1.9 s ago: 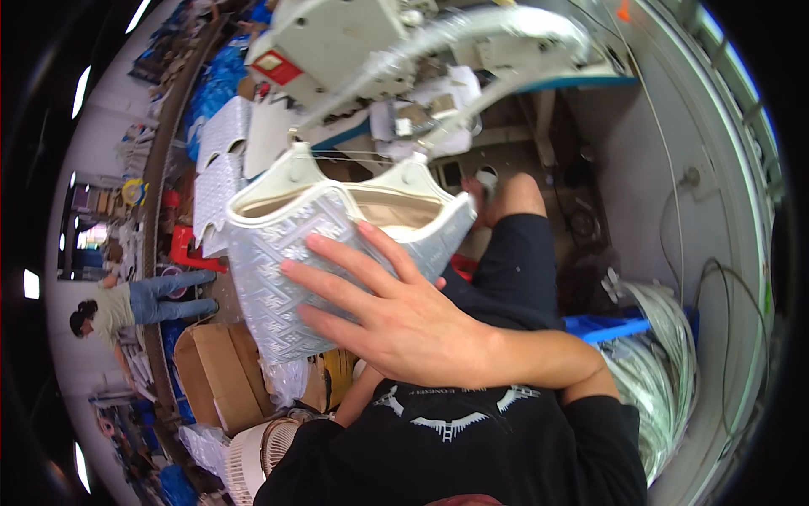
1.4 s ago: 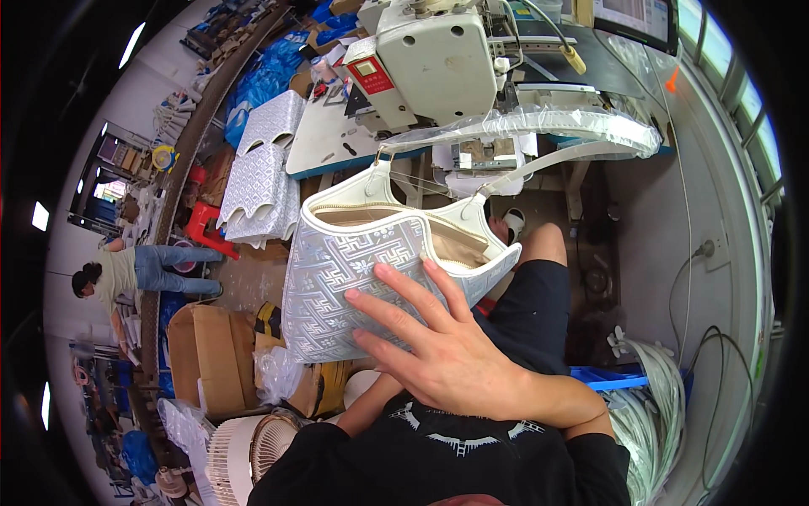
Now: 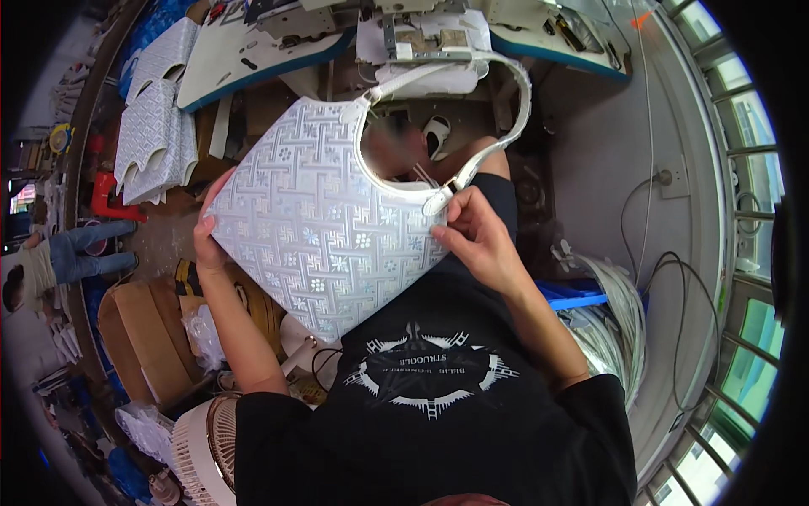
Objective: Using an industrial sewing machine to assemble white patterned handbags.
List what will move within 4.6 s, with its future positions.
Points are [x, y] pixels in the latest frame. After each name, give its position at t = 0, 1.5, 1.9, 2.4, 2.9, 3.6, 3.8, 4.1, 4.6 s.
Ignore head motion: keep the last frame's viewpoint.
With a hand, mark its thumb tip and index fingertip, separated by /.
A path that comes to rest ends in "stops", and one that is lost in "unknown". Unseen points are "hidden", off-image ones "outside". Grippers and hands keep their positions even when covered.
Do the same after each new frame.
silver-white patterned handbag: [322, 221] [355, 201] [337, 213] [333, 229] [326, 226] [317, 226] [306, 228] [236, 262] [168, 82]
small black thread snips: [562, 34] [562, 34] [562, 34] [562, 34] [554, 37] [440, 99] [423, 102] [452, 137] [496, 147]
left hand: [209, 217]/[235, 169] [242, 240]/[273, 150] [227, 243]/[251, 162] [236, 262]/[246, 195] [250, 276]/[240, 204] [240, 273]/[240, 204] [239, 275]/[239, 210] [156, 284]/[159, 240] [128, 149]/[133, 150]
right hand: [436, 239]/[449, 224] [505, 116]/[490, 94] [540, 36]/[533, 25] [546, 46]/[546, 41] [551, 46]/[556, 45] [445, 115]/[443, 131] [435, 113]/[436, 132] [463, 146]/[464, 162] [497, 162]/[490, 168]

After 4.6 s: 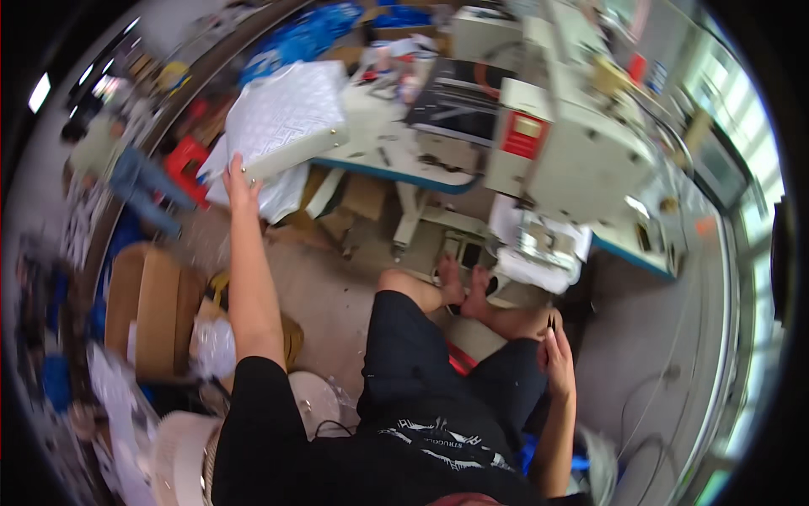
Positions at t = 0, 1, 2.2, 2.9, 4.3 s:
silver-white patterned handbag: [288, 120] [362, 124] stops
small black thread snips: [552, 325] [640, 271] [631, 271] [708, 252] [623, 360]
white sewing thread: hidden hidden [539, 209] [567, 189] [563, 328]
left hand: [230, 162]/[232, 164] [429, 244]/[426, 214] [520, 231]/[522, 219] [537, 213]/[545, 206] [537, 310]/[550, 304]
right hand: [545, 330]/[538, 332] [552, 222]/[549, 219] [545, 228]/[548, 220] [613, 171]/[614, 151] [568, 357]/[561, 354]

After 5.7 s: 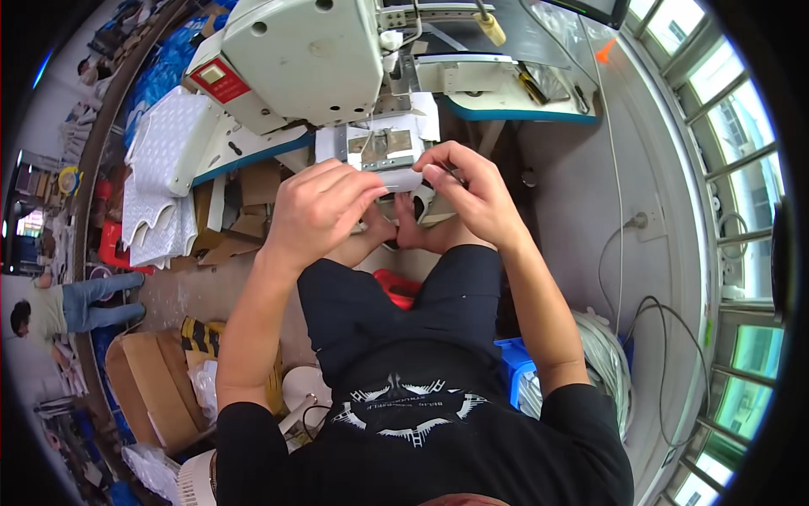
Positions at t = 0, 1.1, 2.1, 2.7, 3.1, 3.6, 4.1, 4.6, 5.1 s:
small black thread snips: [453, 175] [453, 180] [403, 127] [411, 151] [513, 118] [582, 28] [555, 81] [527, 106] [522, 118]
white sewing thread: [399, 178] [381, 154] [361, 126] hidden hidden hidden hidden hidden hidden
left hand: [370, 193]/[368, 186] [341, 140]/[339, 138] [348, 137]/[345, 135] [370, 163]/[366, 154] [354, 163]/[351, 158] [351, 153]/[346, 149] [362, 147]/[354, 150] stops
right hand: [424, 184]/[424, 175] [429, 173]/[430, 168] [392, 138]/[400, 117] [391, 157]/[391, 145] [476, 111]/[477, 97] [575, 23]/outside [539, 68]/[544, 50] [510, 99]/[512, 83] [503, 108]/[505, 90]

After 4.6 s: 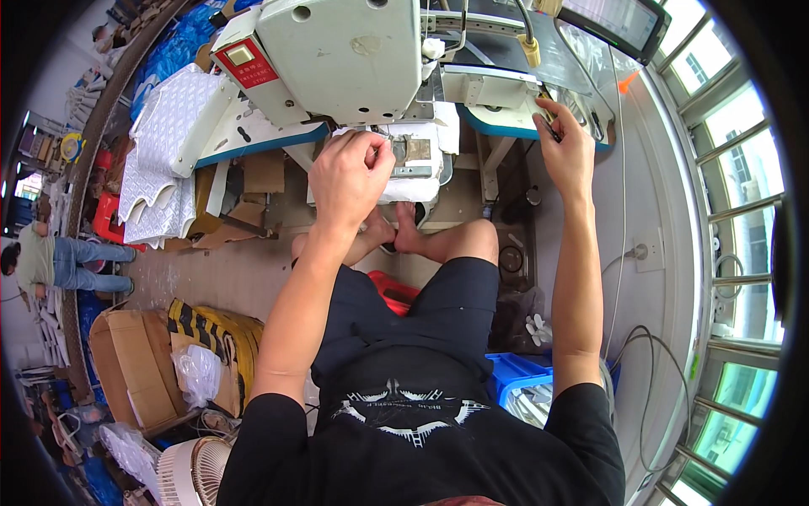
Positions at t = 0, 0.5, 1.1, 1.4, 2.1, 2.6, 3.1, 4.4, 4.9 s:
small black thread snips: [552, 128] [546, 140] hidden hidden [454, 126] [453, 125] [434, 116] [456, 107] [458, 106]
left hand: [386, 146]/[379, 148] [385, 147]/[379, 152] [386, 140]/[381, 142] [399, 143]/[388, 130] [428, 190]/[420, 192] [391, 157]/[379, 142] [387, 150]/[374, 134] [420, 127]/[404, 116] [417, 128]/[409, 119]
right hand: [537, 119]/[541, 103] [529, 126]/[533, 110] [396, 117]/[404, 136] [396, 116]/[401, 125] [443, 144]/[445, 147] [428, 126]/[433, 124] [404, 122]/[411, 116] [432, 114]/[431, 110] [437, 114]/[437, 110]

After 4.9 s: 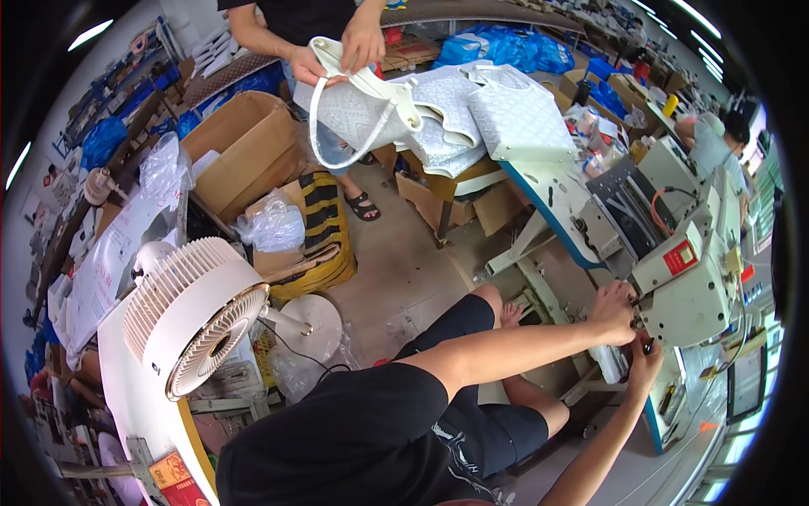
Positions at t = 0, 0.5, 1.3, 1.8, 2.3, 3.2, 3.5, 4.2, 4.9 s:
silver-white patterned handbag: [518, 119] [518, 119] [536, 115] [544, 117] [537, 132] [537, 132] [537, 132] [540, 118] [513, 21]
small black thread snips: [647, 345] [661, 353] [650, 440] [702, 443] [718, 422] hidden hidden hidden hidden
left hand: [628, 333]/[628, 322] [590, 305]/[587, 305] [551, 110]/[537, 107] [529, 134]/[527, 125] [547, 245]/[550, 235] [470, 146]/[458, 140] [495, 124]/[491, 95] [508, 133]/[533, 110] [453, 23]/[448, 21]
right hand: [636, 336]/[637, 333] [652, 347]/[653, 340] [648, 432]/[650, 426] [702, 434]/[716, 430] [722, 409]/[733, 408] [638, 412]/[647, 407] [576, 458]/[586, 453] [517, 418]/[521, 412] [513, 410]/[517, 405]

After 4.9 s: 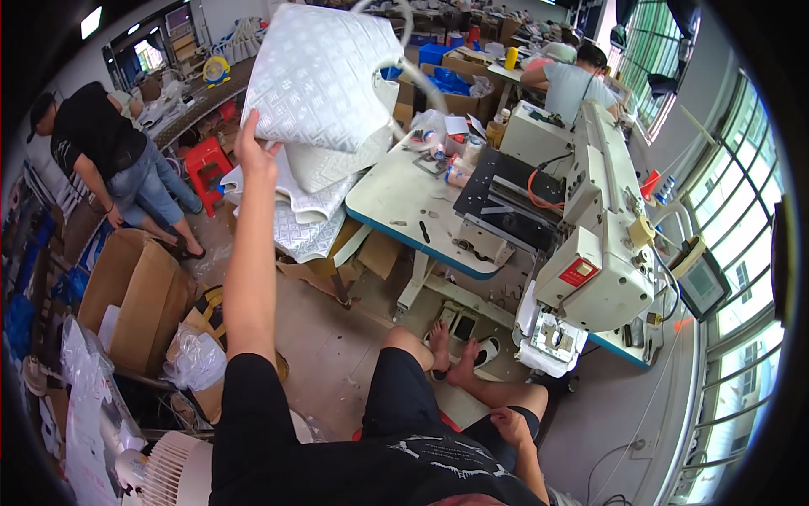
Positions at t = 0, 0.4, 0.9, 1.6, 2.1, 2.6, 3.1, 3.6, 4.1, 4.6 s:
silver-white patterned handbag: [319, 78] [285, 79] [270, 71] [266, 97] [191, 207] [277, 240] [224, 261] [216, 268] [246, 223] [398, 369]
cream-white embossed handbag: [335, 158] [335, 158] [335, 158] [335, 158] [319, 175] [366, 205] [342, 177] [352, 181] [377, 194] [377, 194]
left hand: [260, 113]/[256, 108] [245, 139]/[260, 129] [239, 124]/[253, 110] [241, 140]/[252, 130] [229, 271]/[229, 247] [314, 297]/[306, 283] [262, 319]/[263, 299] [261, 317]/[271, 299] [310, 292]/[313, 266] [311, 386]/[327, 367]
right hand: [494, 420]/[494, 413] [490, 424]/[490, 417] [490, 424]/[490, 419] [394, 221]/[416, 177] [387, 134]/[401, 127] [426, 162]/[421, 168] [421, 135]/[426, 141] [370, 211]/[381, 195] [382, 290]/[384, 264] [474, 360]/[470, 337]

